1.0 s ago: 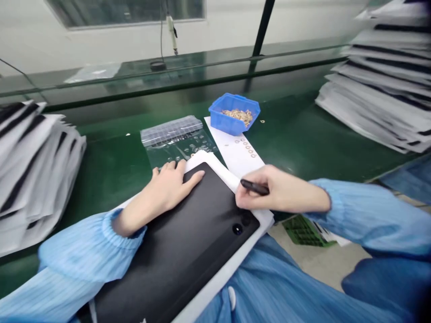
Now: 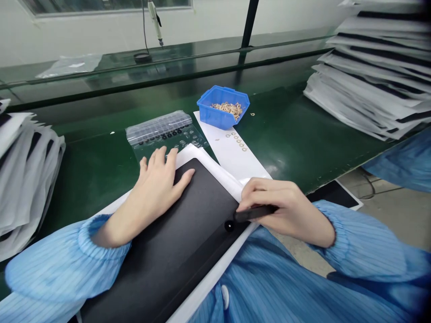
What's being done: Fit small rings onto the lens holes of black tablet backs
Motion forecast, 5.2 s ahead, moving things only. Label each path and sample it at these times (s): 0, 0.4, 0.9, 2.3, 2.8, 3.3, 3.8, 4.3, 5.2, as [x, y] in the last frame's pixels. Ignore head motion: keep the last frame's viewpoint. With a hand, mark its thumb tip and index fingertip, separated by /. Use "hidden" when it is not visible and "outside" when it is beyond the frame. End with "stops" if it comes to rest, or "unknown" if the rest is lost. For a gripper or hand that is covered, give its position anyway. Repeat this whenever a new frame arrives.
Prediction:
black tweezers: [256, 213] [310, 188] [294, 204] [288, 196] [289, 182] [200, 113] [210, 137] [205, 148] [235, 103]
black tablet back with white foam sheet: [167, 247] [167, 247] [167, 247] [167, 247] [167, 247] [167, 247] [184, 231] [187, 209] [190, 189]
small black lens ring: [236, 215] hidden hidden hidden [240, 219] [240, 219] [239, 220] [243, 203] [250, 176]
left hand: [193, 172]/[182, 154] [225, 234]/[243, 219] [215, 232]/[245, 223] [216, 233]/[240, 231] [212, 239]/[249, 234] [217, 245]/[244, 240] [206, 195]/[219, 180] [180, 164]/[177, 163] [132, 140]/[108, 164]
right hand: [243, 210]/[243, 217] [293, 179]/[271, 207] [250, 207]/[254, 208] [248, 213]/[251, 209] [258, 196]/[263, 199] [185, 124]/[194, 127] [198, 138]/[206, 149] [197, 156]/[212, 158] [214, 110]/[217, 113]

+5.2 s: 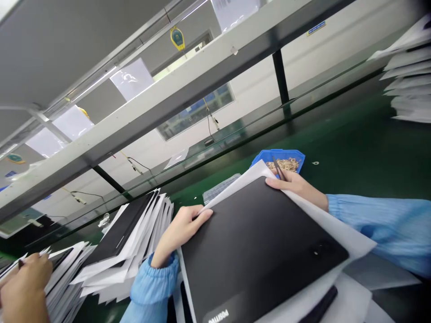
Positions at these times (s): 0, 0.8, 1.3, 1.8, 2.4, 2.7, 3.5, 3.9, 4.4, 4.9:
black tweezers: [279, 171] [269, 192] [268, 193] [297, 171] [309, 175] [309, 176] [353, 248] [353, 248] [355, 248] [386, 261]
black tablet back with white foam sheet: [257, 253] [159, 228] [127, 221] stops
small tan adhesive ring: hidden hidden hidden hidden hidden [288, 191] [327, 292] [315, 280] [317, 282] [319, 289]
right hand: [262, 181]/[267, 180] [258, 191]/[273, 207] [257, 196]/[274, 210] [283, 165]/[288, 183] [293, 179]/[300, 180] [292, 180]/[300, 181] [333, 241]/[341, 257] [333, 243]/[342, 259] [332, 245]/[339, 257] [343, 261]/[345, 262]

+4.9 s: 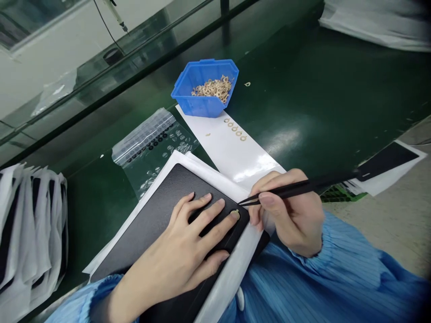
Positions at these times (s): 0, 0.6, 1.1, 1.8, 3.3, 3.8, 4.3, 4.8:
black tweezers: [298, 188] [297, 197] [320, 170] [170, 21] [148, 144] [214, 168] [242, 192] [247, 229]
small tan adhesive ring: [235, 213] [236, 215] [245, 209] hidden [170, 160] stops
small black lens ring: hidden hidden hidden hidden hidden [205, 197] [234, 213] [235, 214]
left hand: [222, 247]/[236, 217] [233, 250]/[237, 217] [230, 248]/[231, 222] [197, 202]/[189, 179] [179, 184]/[173, 173] [179, 180]/[173, 172] stops
right hand: [260, 196]/[262, 199] [256, 204]/[259, 205] [278, 181]/[272, 187] [168, 49]/[178, 64] [146, 149]/[144, 144] [195, 195]/[205, 192] [232, 212]/[238, 213] [256, 218]/[245, 226]

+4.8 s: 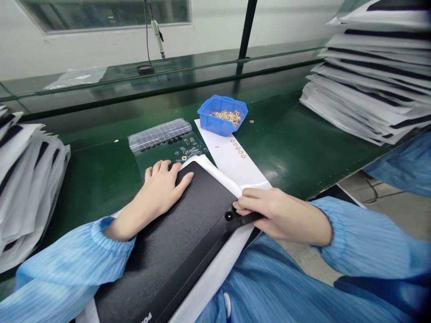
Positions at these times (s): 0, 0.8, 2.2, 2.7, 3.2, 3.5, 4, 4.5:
black tweezers: [244, 220] [265, 221] [280, 192] [281, 192] [282, 193] [283, 193] [278, 188] [275, 187]
left hand: [190, 174]/[181, 167] [213, 203]/[218, 187] [223, 225]/[238, 217] stops
right hand: [252, 211]/[242, 217] [251, 215]/[234, 212] [249, 196]/[248, 200] stops

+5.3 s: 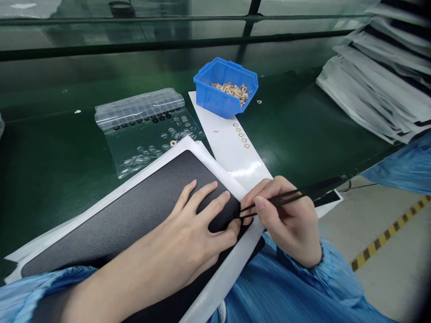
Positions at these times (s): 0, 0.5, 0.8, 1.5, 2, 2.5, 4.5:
black tweezers: [288, 198] [294, 197] [295, 196] [272, 106] [197, 96] [204, 149] [267, 110]
black tablet back with white foam sheet: [143, 236] [143, 236] [143, 236] [143, 236] [143, 236] [181, 232] hidden
left hand: [219, 237]/[239, 226] [218, 235]/[240, 225] [219, 236]/[240, 226] [218, 242]/[240, 233] [223, 247]/[243, 233] [173, 166]/[166, 146] [98, 184]/[112, 159]
right hand: [254, 199]/[255, 206] [255, 207]/[256, 205] [257, 204]/[259, 208] [225, 131]/[231, 136] [181, 111]/[188, 116] [194, 159]/[214, 162] [245, 109]/[248, 120]

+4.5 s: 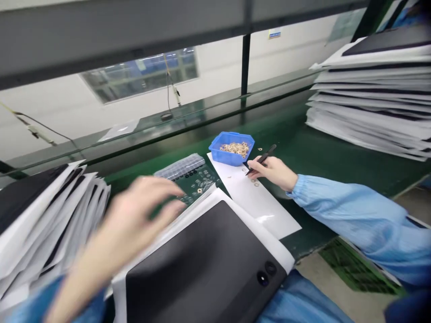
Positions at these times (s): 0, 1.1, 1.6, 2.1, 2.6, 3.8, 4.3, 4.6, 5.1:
black tweezers: [261, 160] [268, 160] [287, 221] [296, 230] [297, 231] [319, 241] [324, 241] [324, 242] [325, 250]
small tan adhesive ring: hidden [251, 177] [269, 257] [273, 266] [274, 266] [272, 265] stops
left hand: [169, 215]/[173, 203] [248, 258]/[258, 242] [244, 253]/[252, 244] [253, 284]/[273, 286] [250, 282]/[273, 285] [256, 284]/[275, 268] [259, 293]/[272, 269] [263, 292]/[275, 268] [252, 292]/[267, 273]
right hand: [244, 162]/[251, 167] [253, 162]/[259, 165] [277, 218]/[280, 231] [282, 232]/[286, 241] [283, 234]/[287, 243] [290, 248]/[292, 247] [293, 251]/[294, 246] [291, 251]/[292, 245] [289, 258]/[292, 254]

